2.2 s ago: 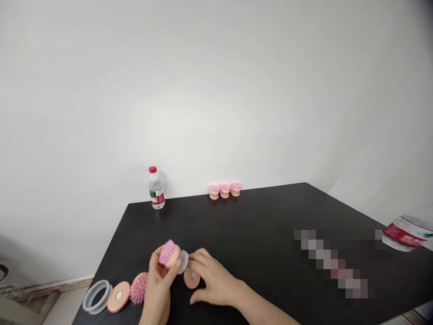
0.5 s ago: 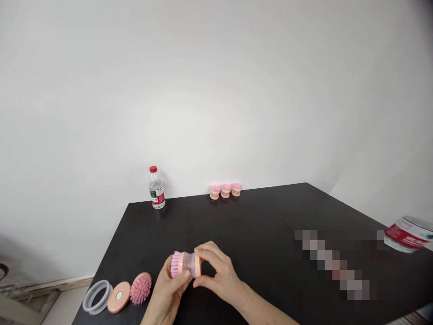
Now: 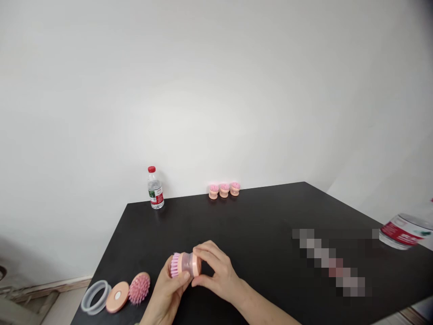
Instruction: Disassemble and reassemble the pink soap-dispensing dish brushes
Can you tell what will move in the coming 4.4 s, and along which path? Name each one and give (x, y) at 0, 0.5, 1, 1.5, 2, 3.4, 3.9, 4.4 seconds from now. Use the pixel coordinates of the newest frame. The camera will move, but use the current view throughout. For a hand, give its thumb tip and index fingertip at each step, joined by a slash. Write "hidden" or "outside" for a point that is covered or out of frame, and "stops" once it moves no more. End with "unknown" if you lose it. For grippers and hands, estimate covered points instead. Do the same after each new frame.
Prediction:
pink brush head with clear body: (181, 265) (182, 263) (185, 264) (187, 264) (186, 262) (201, 192) stops
peach round brush cap: (196, 265) (198, 261) (200, 267) (202, 269) (198, 266) (200, 198) stops
right hand: (192, 288)/(192, 254) (197, 267)/(193, 243) (195, 266)/(193, 259) (197, 259)/(195, 261) (191, 282)/(187, 255) (199, 195)/(202, 191) (169, 251)/(166, 230) unknown

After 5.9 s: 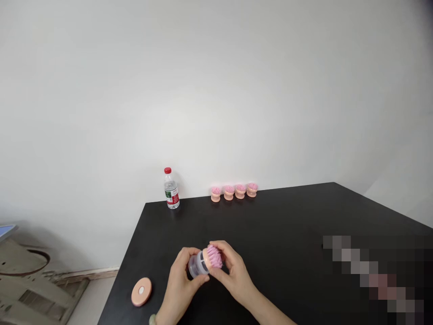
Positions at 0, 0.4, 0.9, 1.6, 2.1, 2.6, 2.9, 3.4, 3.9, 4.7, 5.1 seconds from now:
pink bristle brush head: (213, 257) (210, 262) (208, 263) (211, 269) (210, 266) (209, 261) (210, 264) (208, 261) (208, 262) (210, 263) (211, 264)
clear plastic brush body: (197, 264) (196, 267) (194, 269) (196, 275) (197, 272) (195, 270) (197, 270) (194, 267) (195, 267) (198, 269) (198, 269)
left hand: (209, 272)/(202, 256) (210, 273)/(204, 260) (209, 276)/(204, 260) (209, 279)/(204, 268) (212, 281)/(205, 260) (209, 278)/(203, 257) (208, 280)/(205, 258) (207, 271)/(201, 260) (210, 277)/(201, 260) (207, 278)/(200, 261) (207, 280)/(200, 263)
right hand: (210, 266)/(209, 246) (207, 273)/(206, 251) (207, 276)/(204, 253) (207, 275)/(208, 259) (205, 280)/(208, 245) (209, 269)/(207, 248) (210, 267)/(209, 250) (209, 274)/(205, 246) (208, 276)/(209, 241) (208, 271)/(207, 245) (208, 272)/(208, 243)

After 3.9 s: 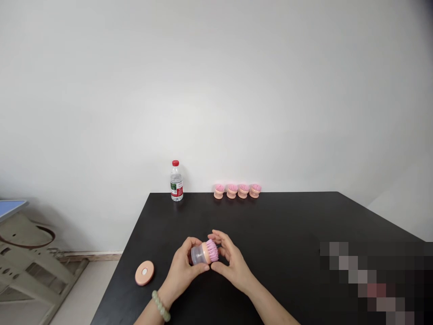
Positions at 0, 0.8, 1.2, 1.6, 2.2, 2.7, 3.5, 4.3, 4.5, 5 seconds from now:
pink bristle brush head: (210, 252) (212, 253) (213, 255) (213, 255) (210, 252) (210, 253) (199, 245) (152, 229) (162, 235) (183, 242)
clear plastic brush body: (198, 255) (200, 257) (200, 257) (201, 258) (198, 256) (198, 257) (186, 248) (167, 231) (176, 233) (196, 244)
peach round brush cap: (144, 273) (144, 273) (144, 273) (144, 273) (144, 273) (144, 273) (144, 273) (186, 253) (196, 249) (209, 245)
left hand: (212, 265)/(203, 249) (208, 266)/(203, 250) (208, 268)/(202, 252) (206, 267)/(202, 251) (204, 263)/(200, 251) (204, 263)/(201, 252) (192, 249)/(190, 242) (161, 232)/(154, 219) (171, 238)/(167, 225) (192, 248)/(189, 234)
right hand: (210, 264)/(212, 233) (210, 260)/(210, 236) (210, 261)/(211, 235) (210, 263)/(211, 235) (209, 259)/(210, 236) (210, 262)/(210, 235) (215, 245)/(211, 236) (160, 280)/(147, 273) (197, 258)/(189, 240) (207, 256)/(207, 237)

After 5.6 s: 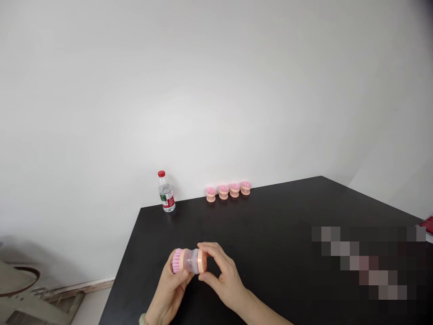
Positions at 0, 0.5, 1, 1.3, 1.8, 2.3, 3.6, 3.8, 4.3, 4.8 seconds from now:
pink bristle brush head: (178, 261) (179, 262) (180, 264) (180, 265) (184, 266) (175, 259) (183, 267) (187, 273) (191, 274) (186, 268)
clear plastic brush body: (191, 261) (191, 263) (191, 265) (191, 265) (199, 265) (189, 257) (196, 267) (203, 273) (206, 274) (199, 267)
peach round brush cap: (202, 261) (201, 261) (200, 266) (200, 267) (209, 264) (203, 257) (204, 267) (210, 273) (212, 274) (207, 268)
left hand: (186, 266)/(185, 251) (187, 270)/(184, 253) (191, 272)/(184, 260) (194, 276)/(188, 263) (199, 278)/(190, 260) (186, 263)/(182, 251) (200, 280)/(190, 265) (203, 287)/(194, 265) (202, 278)/(199, 264) (202, 274)/(192, 257)
right hand: (199, 276)/(198, 248) (198, 276)/(198, 250) (196, 282)/(195, 254) (196, 284)/(197, 255) (207, 252)/(206, 275) (200, 265)/(201, 256) (194, 283)/(202, 263) (202, 256)/(207, 279) (203, 245)/(206, 289) (207, 246)/(203, 265)

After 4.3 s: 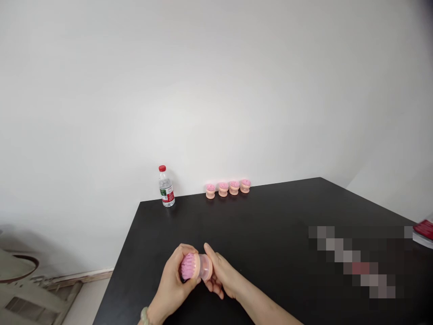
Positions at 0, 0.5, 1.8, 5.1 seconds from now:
pink bristle brush head: (190, 266) (185, 261) (181, 256) (199, 189)
clear plastic brush body: (204, 267) (198, 261) (194, 256) (200, 194)
peach round brush cap: (210, 267) (206, 262) (201, 256) (200, 197)
pink bristle brush head: (245, 183) (245, 183) (245, 183) (215, 239)
clear plastic brush body: (245, 188) (245, 188) (245, 188) (210, 249)
peach round brush cap: (245, 190) (245, 190) (245, 190) (207, 256)
left hand: (201, 271)/(198, 257) (201, 267)/(190, 250) (197, 260)/(185, 255) unknown
right hand: (202, 240)/(203, 281) (206, 241)/(201, 258) (199, 268)/(195, 251) (206, 253)/(208, 235)

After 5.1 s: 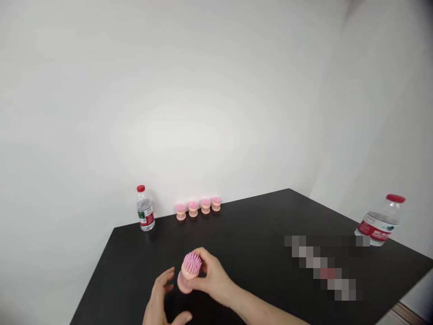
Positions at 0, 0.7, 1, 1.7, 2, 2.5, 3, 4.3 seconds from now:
pink bristle brush head: (191, 265) (186, 284) (186, 286) (188, 286) (190, 299) (213, 247) (229, 235) (228, 235)
clear plastic brush body: (187, 278) (175, 292) (173, 293) (176, 293) (177, 313) (167, 290) (171, 291) (172, 291)
peach round brush cap: (184, 286) (169, 302) (168, 303) (171, 303) outside (162, 311) (178, 309) (185, 292)
right hand: (187, 283)/(189, 260) (181, 306)/(182, 285) outside/(178, 273) (185, 314)/(183, 284) outside/(184, 306) (212, 258)/(211, 245) (229, 239)/(228, 228) (178, 311)/(178, 287)

